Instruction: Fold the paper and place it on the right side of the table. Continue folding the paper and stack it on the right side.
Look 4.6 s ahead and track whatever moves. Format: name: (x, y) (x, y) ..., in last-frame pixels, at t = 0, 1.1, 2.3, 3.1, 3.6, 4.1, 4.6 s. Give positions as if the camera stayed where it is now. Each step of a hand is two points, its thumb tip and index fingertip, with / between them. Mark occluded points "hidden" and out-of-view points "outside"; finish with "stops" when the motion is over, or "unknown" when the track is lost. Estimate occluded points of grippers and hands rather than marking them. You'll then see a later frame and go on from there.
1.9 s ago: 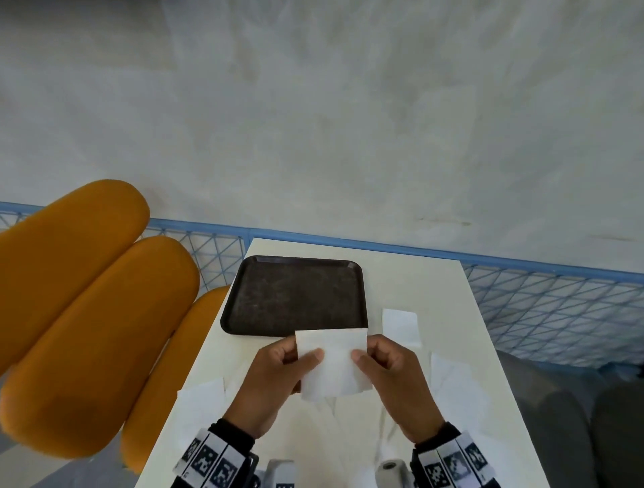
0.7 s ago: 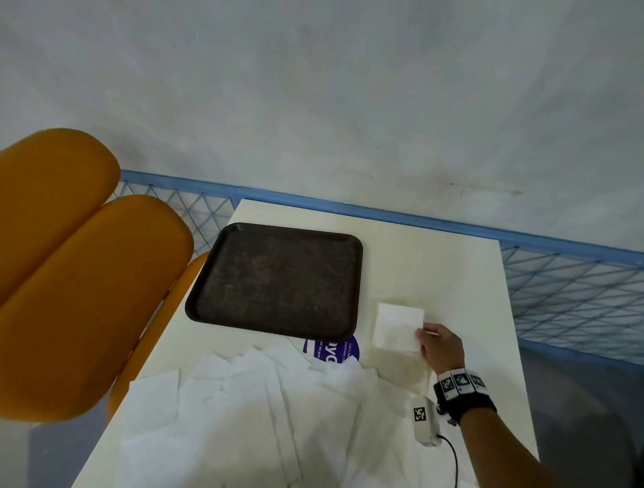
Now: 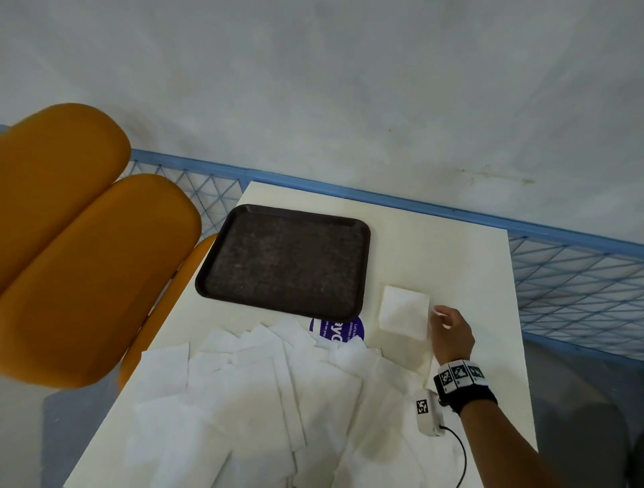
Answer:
white paper napkin: (256, 408) hidden (161, 448) outside outside (244, 469) (280, 456)

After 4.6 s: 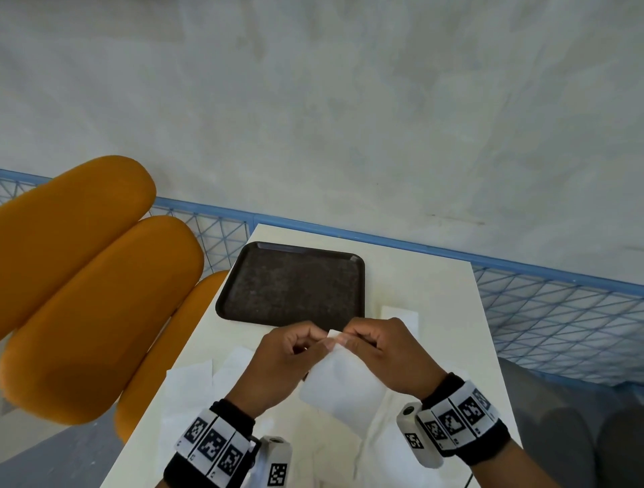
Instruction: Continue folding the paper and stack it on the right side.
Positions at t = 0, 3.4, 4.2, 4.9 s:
white paper napkin: (344, 386) (398, 326) stops
white paper napkin: hidden (287, 404) (285, 412) (265, 407)
left hand: (331, 338)/(332, 349) outside (270, 383)/(277, 383) (238, 369)/(249, 371)
right hand: (339, 335)/(344, 352) (302, 403)/(304, 394) (313, 392)/(301, 379) (302, 378)/(286, 381)

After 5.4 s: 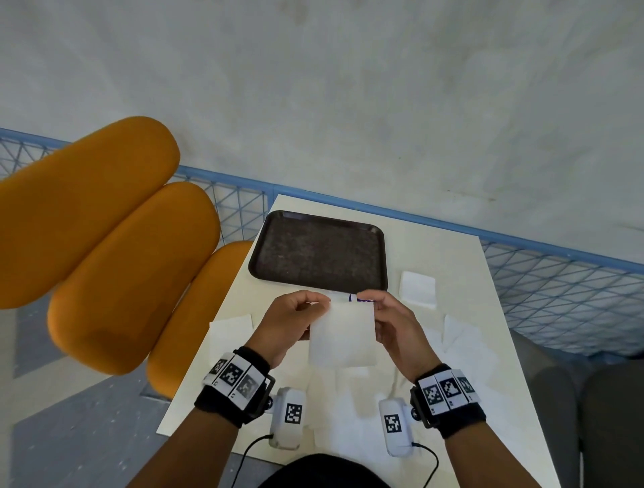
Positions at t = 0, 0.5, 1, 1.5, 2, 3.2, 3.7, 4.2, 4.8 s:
white paper napkin: (342, 334) (356, 324) (379, 309) (405, 308) hidden (421, 285) stops
white paper napkin: hidden hidden hidden hidden (375, 360) (375, 360) (375, 360) (384, 338) (402, 298)
left hand: (325, 300)/(330, 299) (350, 290)/(348, 291) (366, 282)/(368, 282) (375, 316)/(377, 317) unknown
right hand: (373, 312)/(357, 300) (358, 294)/(354, 299) (397, 307)/(397, 306) (425, 305)/(423, 303) unknown

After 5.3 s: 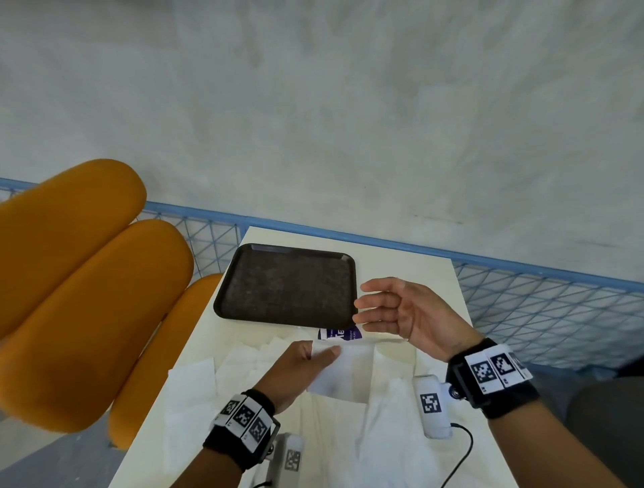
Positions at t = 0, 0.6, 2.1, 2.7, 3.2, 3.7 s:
white paper napkin: (354, 370) (358, 334) (364, 342) (356, 328) (393, 317) hidden
left hand: (341, 342)/(335, 364) (354, 329)/(360, 345) (345, 313)/(355, 317) (344, 300)/(349, 303) (308, 347)/(318, 347) unknown
right hand: (393, 281)/(364, 286) (375, 311)/(363, 300) (378, 317)/(379, 320) (387, 321)/(386, 320) (410, 324)/(408, 326) unknown

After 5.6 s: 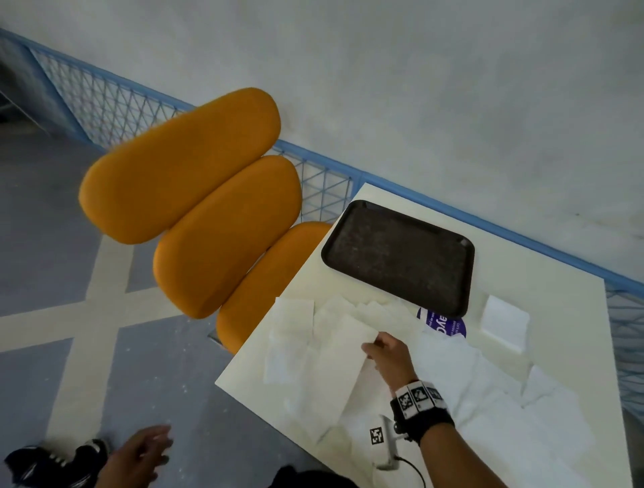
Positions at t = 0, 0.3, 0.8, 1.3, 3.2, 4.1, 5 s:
white paper napkin: hidden (371, 345) (408, 346) (401, 359) hidden hidden (506, 321)

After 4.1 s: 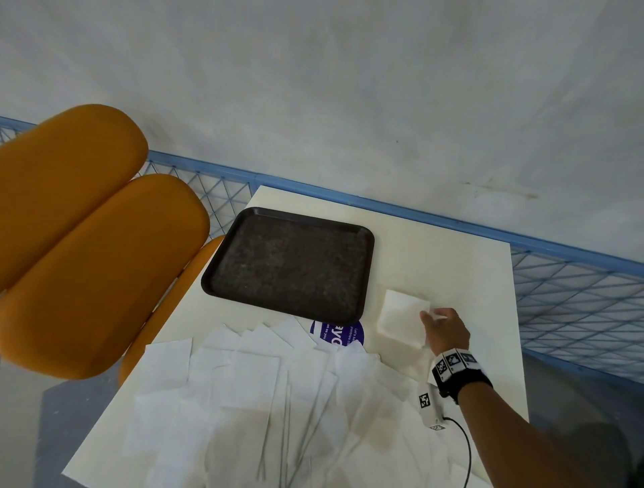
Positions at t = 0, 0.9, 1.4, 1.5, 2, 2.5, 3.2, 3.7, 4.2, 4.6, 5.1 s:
white paper napkin: (245, 405) (245, 405) (245, 405) (245, 405) (222, 397) (182, 381) (168, 404) (244, 400) (292, 382) (343, 372) hidden

